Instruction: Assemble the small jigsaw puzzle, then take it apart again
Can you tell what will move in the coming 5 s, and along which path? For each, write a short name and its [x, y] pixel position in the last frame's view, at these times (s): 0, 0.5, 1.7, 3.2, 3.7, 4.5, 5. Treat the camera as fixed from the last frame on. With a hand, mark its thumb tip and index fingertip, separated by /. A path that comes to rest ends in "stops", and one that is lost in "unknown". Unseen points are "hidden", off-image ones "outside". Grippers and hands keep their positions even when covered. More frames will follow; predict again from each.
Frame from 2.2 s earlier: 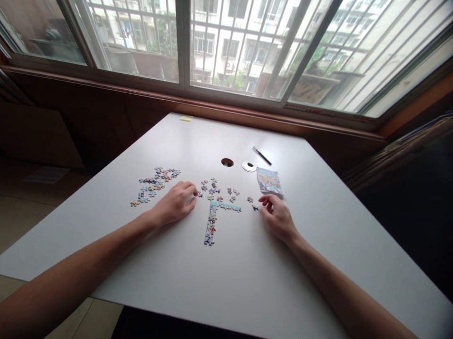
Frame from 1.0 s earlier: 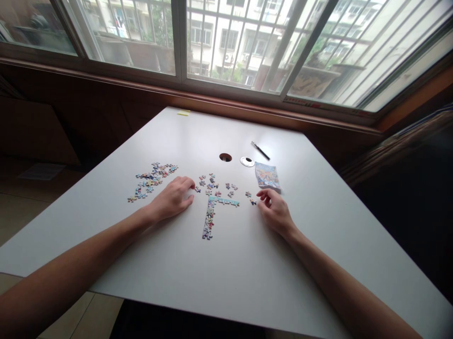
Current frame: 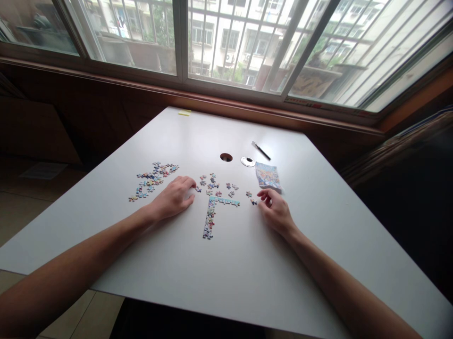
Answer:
blue and orange edge puzzle piece: [210, 186] [210, 186] hidden [208, 240] stops
pale multicolored puzzle piece: [210, 192] [210, 192] [203, 201] stops
left hand: [194, 195]/[197, 191] [194, 195]/[198, 187] [203, 194]/[207, 199] [205, 242]/[204, 241] [204, 239]/[206, 241] [190, 191]/[193, 192] [190, 189]/[194, 186]
right hand: [262, 203]/[259, 197] [263, 203]/[259, 197] [262, 203]/[259, 197] [232, 247]/[211, 232] [231, 246]/[212, 231] [231, 247]/[212, 230] [255, 204]/[250, 200]

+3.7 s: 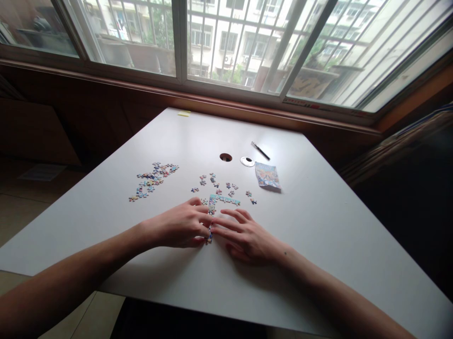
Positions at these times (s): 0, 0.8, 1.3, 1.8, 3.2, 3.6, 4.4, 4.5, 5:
dark blue corner puzzle piece: [195, 189] [195, 189] [195, 189] [191, 191] [209, 248] stops
left hand: [205, 238]/[206, 240] [190, 190]/[193, 191] [190, 189]/[194, 185] [189, 190]/[196, 193] [209, 248]/[202, 252] [207, 247]/[205, 253] [202, 203]/[209, 200] [202, 203]/[207, 203] [199, 198]/[205, 198]
right hand: [232, 245]/[212, 230] [232, 246]/[213, 229] [255, 203]/[250, 199] [257, 204]/[253, 199] [255, 205]/[251, 200] [255, 205]/[251, 200] [265, 199]/[262, 196] [264, 200]/[261, 196] [256, 203]/[257, 202]

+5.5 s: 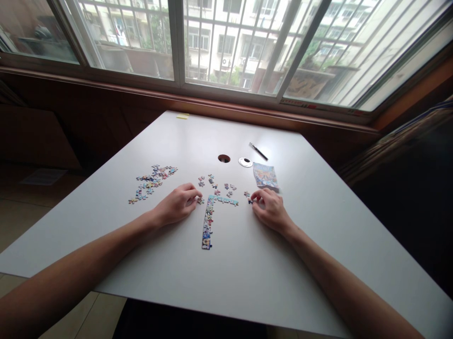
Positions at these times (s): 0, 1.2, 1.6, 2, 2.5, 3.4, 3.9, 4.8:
dark blue edge puzzle piece: [214, 186] [214, 186] [218, 186] [223, 186] [229, 216] [214, 245] [217, 243] [212, 245]
left hand: [196, 201]/[203, 200] [203, 195]/[211, 193] [220, 186]/[221, 191] [221, 187]/[226, 187] [223, 219]/[231, 212] [203, 243]/[213, 208] [206, 246]/[213, 210] unknown
right hand: [255, 203]/[252, 201] [256, 198]/[251, 199] [257, 198]/[253, 198] [256, 198]/[253, 198] [234, 224]/[233, 217] [222, 250]/[220, 252] [224, 250]/[222, 249] [221, 252]/[215, 252]

